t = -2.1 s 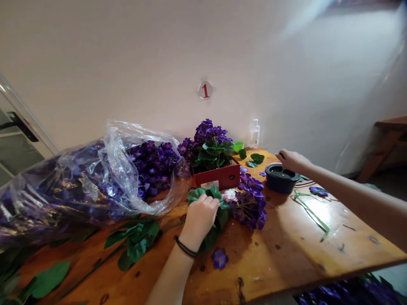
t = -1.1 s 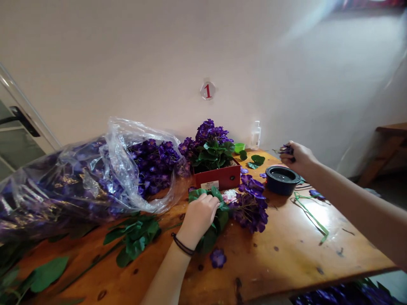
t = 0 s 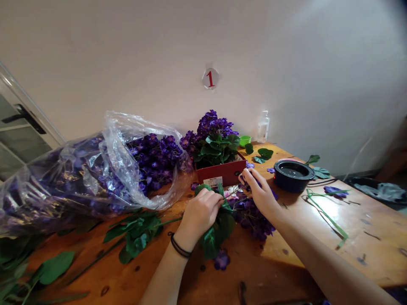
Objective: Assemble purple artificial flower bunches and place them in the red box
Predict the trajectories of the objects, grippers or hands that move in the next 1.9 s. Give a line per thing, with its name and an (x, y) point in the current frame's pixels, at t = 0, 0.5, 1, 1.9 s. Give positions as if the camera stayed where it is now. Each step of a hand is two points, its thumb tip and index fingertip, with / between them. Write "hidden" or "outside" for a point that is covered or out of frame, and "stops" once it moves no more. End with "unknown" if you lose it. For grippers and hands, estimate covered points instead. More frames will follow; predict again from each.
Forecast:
purple flower sprig: (247, 179) (246, 179) (248, 180) (247, 187)
right hand: (245, 173)/(242, 178) (243, 173)/(242, 180) (241, 174)/(241, 182) (233, 193)/(240, 186)

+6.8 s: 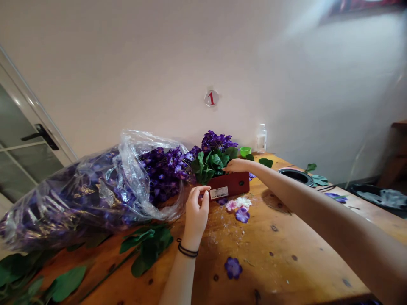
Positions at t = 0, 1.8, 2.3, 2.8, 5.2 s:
purple flower bouquet with green leaves: (214, 159) hidden hidden (253, 155) hidden
red cardboard box: (226, 184) (225, 183) (225, 183) (226, 183) (221, 177)
left hand: (207, 192)/(210, 189) (215, 197)/(220, 193) (220, 200)/(225, 197) (221, 202)/(226, 200) (226, 214)/(229, 214)

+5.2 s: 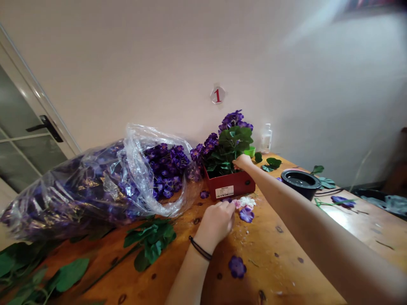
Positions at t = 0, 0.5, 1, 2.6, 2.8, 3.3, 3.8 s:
purple flower bouquet with green leaves: hidden (227, 172) (235, 179) (255, 165) stops
green leafy stem: (151, 240) (151, 240) (151, 240) (151, 240) (151, 240) (148, 241) (200, 248)
left hand: (232, 213)/(234, 213) (219, 190)/(193, 171) (222, 200)/(220, 179) (225, 196)/(225, 197) (218, 202)/(214, 209) (123, 257)/(129, 248) (179, 240)/(184, 247)

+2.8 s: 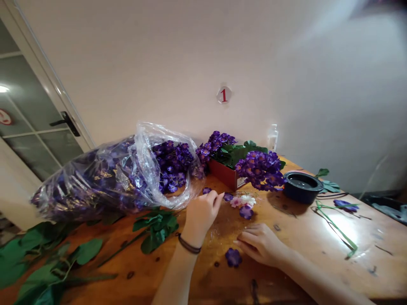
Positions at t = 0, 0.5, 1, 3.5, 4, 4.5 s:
green leafy stem: (156, 229) (153, 228) (201, 238) (209, 240) stops
left hand: (218, 196)/(214, 203) (132, 240)/(137, 233) (181, 229)/(186, 236) unknown
right hand: (236, 240)/(242, 246) (239, 232)/(248, 242) (250, 222)/(261, 237) unknown

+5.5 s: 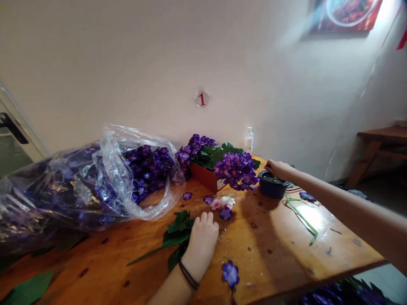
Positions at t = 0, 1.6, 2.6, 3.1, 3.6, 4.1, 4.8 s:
purple flower sprig: (270, 169) (300, 171) (249, 205) (250, 205) (251, 206) (249, 206) (241, 207)
left hand: (213, 228)/(213, 231) (217, 214)/(217, 216) (221, 218)/(221, 220) (222, 218)/(220, 221) (222, 218)/(221, 221) (222, 219)/(221, 221) (220, 216)/(220, 217)
right hand: (264, 168)/(267, 168) (304, 158)/(302, 164) (244, 190)/(243, 193) (247, 191)/(246, 195) (246, 191)/(246, 196) (243, 193)/(244, 197) (235, 209)/(236, 192)

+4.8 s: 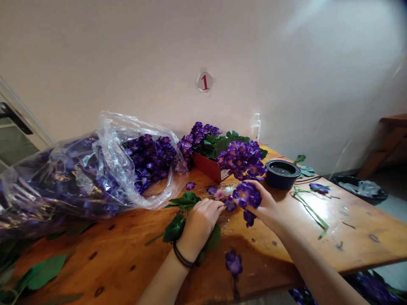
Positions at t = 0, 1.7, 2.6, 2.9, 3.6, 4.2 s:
green leafy stem: (188, 224) (185, 226) (198, 234) stops
purple flower sprig: (247, 199) (241, 199) (241, 207) stops
purple flower sprig: hidden hidden hidden (148, 178) (172, 186) (172, 182)
right hand: (239, 202)/(242, 184) (249, 187)/(249, 179) (253, 185)/(251, 187) (249, 188)/(247, 189) (245, 192)/(242, 192) (244, 195)/(242, 197)

